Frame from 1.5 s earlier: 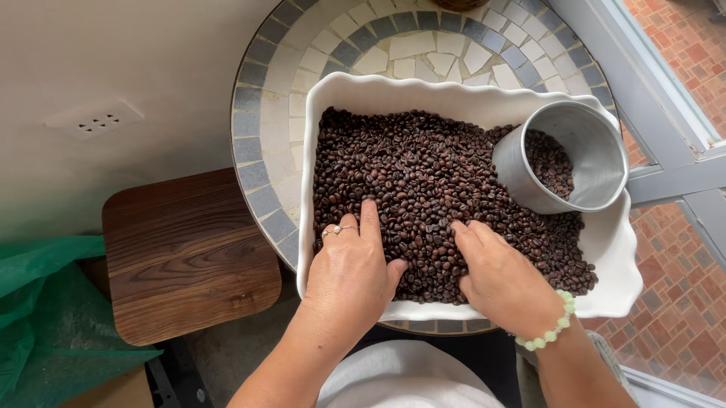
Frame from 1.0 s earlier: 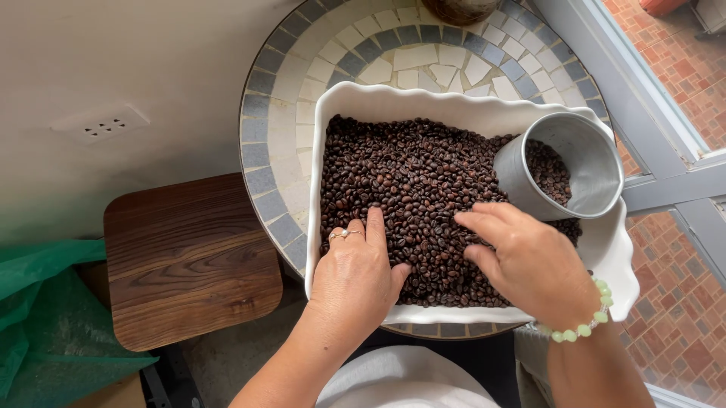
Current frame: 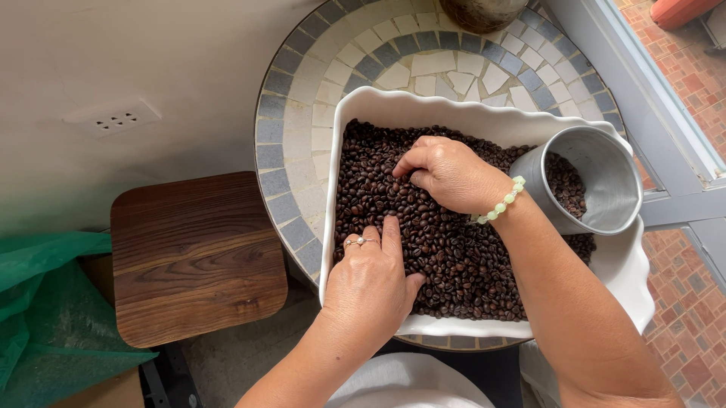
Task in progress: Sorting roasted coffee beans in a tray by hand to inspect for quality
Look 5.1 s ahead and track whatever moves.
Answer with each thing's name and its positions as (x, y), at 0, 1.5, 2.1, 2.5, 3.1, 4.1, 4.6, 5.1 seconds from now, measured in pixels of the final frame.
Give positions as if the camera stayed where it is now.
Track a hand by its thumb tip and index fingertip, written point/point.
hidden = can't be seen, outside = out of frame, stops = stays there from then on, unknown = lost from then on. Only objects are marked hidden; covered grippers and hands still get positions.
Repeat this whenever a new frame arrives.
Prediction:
pile of roasted coffee beans: (437, 221) (453, 224) (453, 224) (442, 220) stops
left hand: (423, 281)/(389, 215) (417, 283)/(386, 216) (410, 282)/(382, 218) (411, 282)/(383, 218) (413, 282)/(385, 219) (429, 303)/(410, 241) stops
right hand: (413, 175)/(397, 177) (598, 175)/(596, 167) (572, 202)/(564, 186) (474, 268)/(472, 240) (471, 242)/(445, 198) (462, 193)/(451, 179) (449, 195)/(438, 182) (436, 234)/(433, 207)

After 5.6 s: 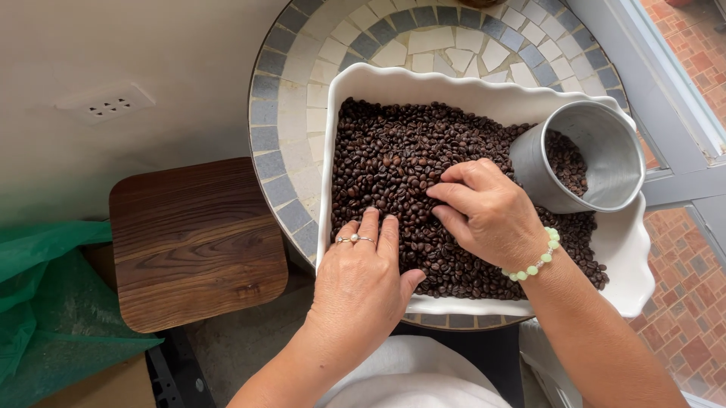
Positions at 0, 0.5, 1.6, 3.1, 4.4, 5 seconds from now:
right hand: (436, 202)/(431, 192) (426, 179)/(415, 176) (433, 159)/(427, 153) (579, 153)/(573, 152) (423, 198)/(417, 196) (419, 203)/(414, 196)

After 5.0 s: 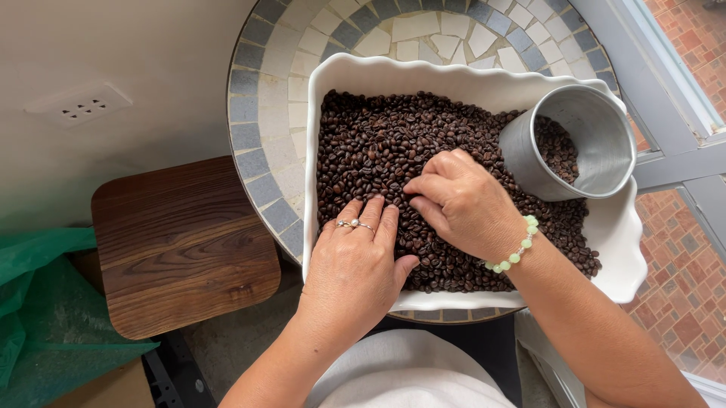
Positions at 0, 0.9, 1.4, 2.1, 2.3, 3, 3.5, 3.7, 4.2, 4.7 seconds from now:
left hand: (414, 261)/(392, 207) (414, 258)/(388, 205) (443, 324)/(407, 296) (456, 325)/(418, 287) (456, 319)/(416, 283) (440, 302)/(403, 281) (415, 268)/(389, 247) (411, 266)/(394, 188) (370, 193)/(384, 186) (369, 211)/(380, 184)
right hand: (413, 196)/(408, 189) (410, 198)/(396, 190) (472, 274)/(452, 268) (453, 279)/(442, 281) (450, 277)/(450, 284) (408, 209)/(401, 207) (412, 201)/(391, 194) (417, 204)/(398, 196) (420, 198)/(406, 192) (457, 205)/(443, 191)

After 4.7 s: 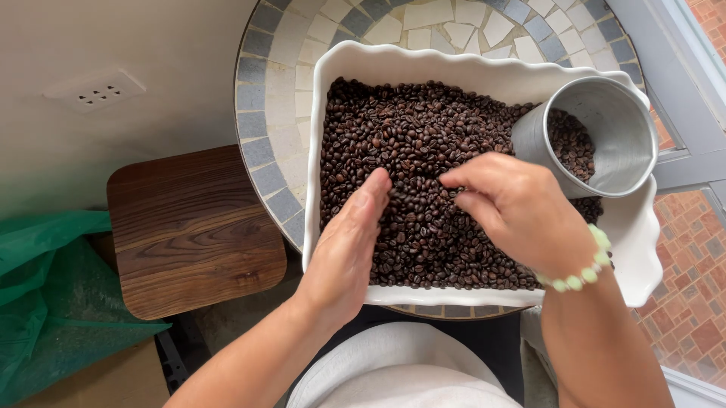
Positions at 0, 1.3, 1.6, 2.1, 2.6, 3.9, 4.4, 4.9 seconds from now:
left hand: (365, 198)/(380, 171) (382, 134)/(384, 154) (382, 136)/(393, 153) (382, 139)/(399, 152) (390, 137)/(410, 150) (366, 144)/(409, 156) (401, 169)/(419, 158) (429, 295)/(407, 254)
right hand: (458, 195)/(444, 180) (466, 242)/(464, 203) (468, 237)/(466, 200) (473, 216)/(472, 193) (429, 195)/(421, 185) (473, 163)/(462, 169) (593, 162)/(588, 155) (499, 252)/(496, 216)

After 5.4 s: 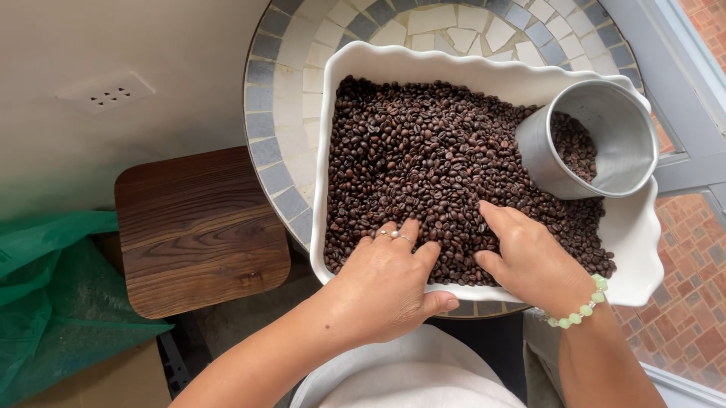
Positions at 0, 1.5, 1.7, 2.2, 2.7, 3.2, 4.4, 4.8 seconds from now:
left hand: (457, 299)/(426, 259) (354, 185)/(355, 142) (347, 172)/(353, 146) (379, 115)/(377, 129) (395, 84)/(393, 116) (433, 70)/(418, 107) (428, 15)/(437, 106) (423, 19)/(436, 109)
right hand: (482, 255)/(480, 203) (437, 206)/(427, 187) (446, 210)/(433, 182) (447, 218)/(433, 182) (463, 193)/(452, 174) (493, 140)/(471, 128) (466, 148)/(441, 114) (492, 146)/(462, 123)

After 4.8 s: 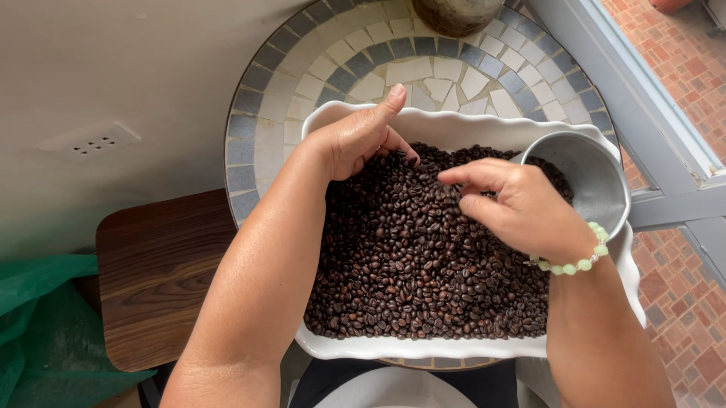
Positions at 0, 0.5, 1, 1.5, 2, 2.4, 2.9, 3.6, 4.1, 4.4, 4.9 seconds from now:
left hand: (395, 81)/(415, 157) (397, 80)/(419, 147) (405, 92)/(423, 152) (414, 97)/(423, 165) (416, 98)/(424, 166) (414, 93)/(422, 163) (413, 88)/(422, 159) (406, 86)/(422, 158) (411, 85)/(421, 156) (413, 87)/(424, 161) (404, 87)/(421, 159)
right hand: (468, 200)/(438, 176) (472, 181)/(455, 162) (474, 180)/(451, 167) (479, 164)/(476, 147) outside (468, 175)/(451, 159) (441, 191)/(424, 156) (423, 212)/(410, 176) (409, 250)/(394, 213) (413, 245)/(396, 219) (458, 173)/(430, 153)

